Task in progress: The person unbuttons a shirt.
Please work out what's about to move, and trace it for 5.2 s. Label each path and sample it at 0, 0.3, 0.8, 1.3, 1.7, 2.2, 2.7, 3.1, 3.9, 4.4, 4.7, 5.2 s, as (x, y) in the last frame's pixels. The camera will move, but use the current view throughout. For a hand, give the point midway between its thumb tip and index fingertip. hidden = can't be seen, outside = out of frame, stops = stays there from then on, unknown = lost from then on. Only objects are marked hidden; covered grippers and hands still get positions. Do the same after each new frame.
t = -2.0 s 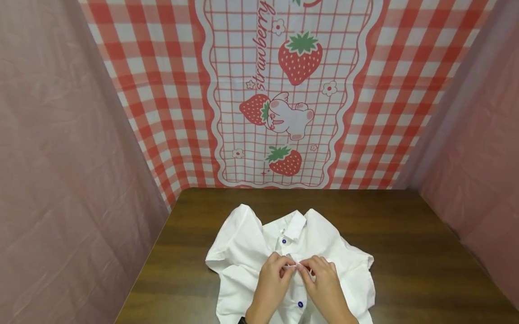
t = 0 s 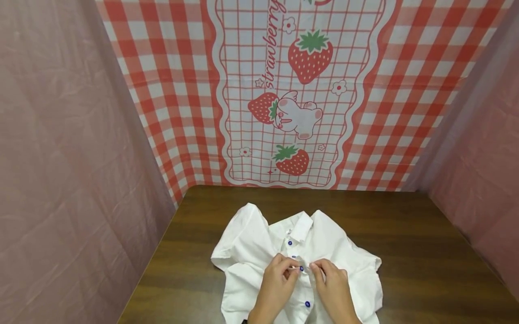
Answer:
left hand: (303, 267) (297, 275) (292, 294) (290, 296) (289, 266) (306, 255) (304, 259) (305, 262) (304, 265) (300, 271) (298, 280) (294, 294)
right hand: (317, 264) (328, 270) (315, 274) (300, 268) (307, 250) (312, 255) (308, 259) (310, 259) (315, 262) (321, 267) (318, 271) (304, 271)

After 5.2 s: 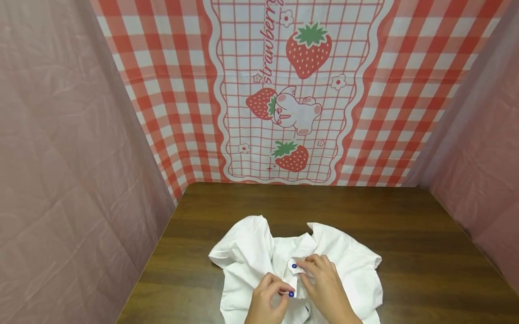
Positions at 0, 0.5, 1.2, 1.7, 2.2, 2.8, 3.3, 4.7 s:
left hand: (294, 291) (284, 268) (301, 260) (301, 261) (301, 264) (302, 267) (299, 268) (294, 287)
right hand: (304, 268) (307, 266) (309, 263) (302, 262) (306, 259) (305, 260) (307, 255) (307, 251)

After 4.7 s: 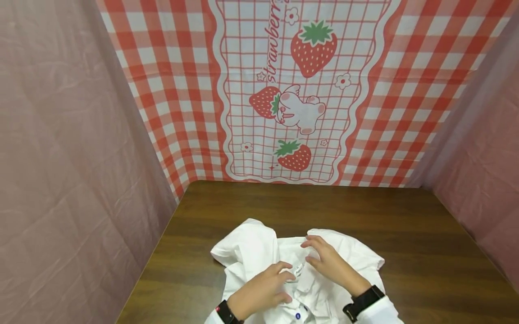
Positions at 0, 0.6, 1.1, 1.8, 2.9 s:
white shirt with blue buttons: (299, 279) (299, 280) (301, 278) (304, 266) (300, 252)
left hand: (296, 287) (283, 291) (275, 236) (279, 213) (273, 250)
right hand: (310, 251) (321, 259) (339, 231) (341, 206) (332, 278)

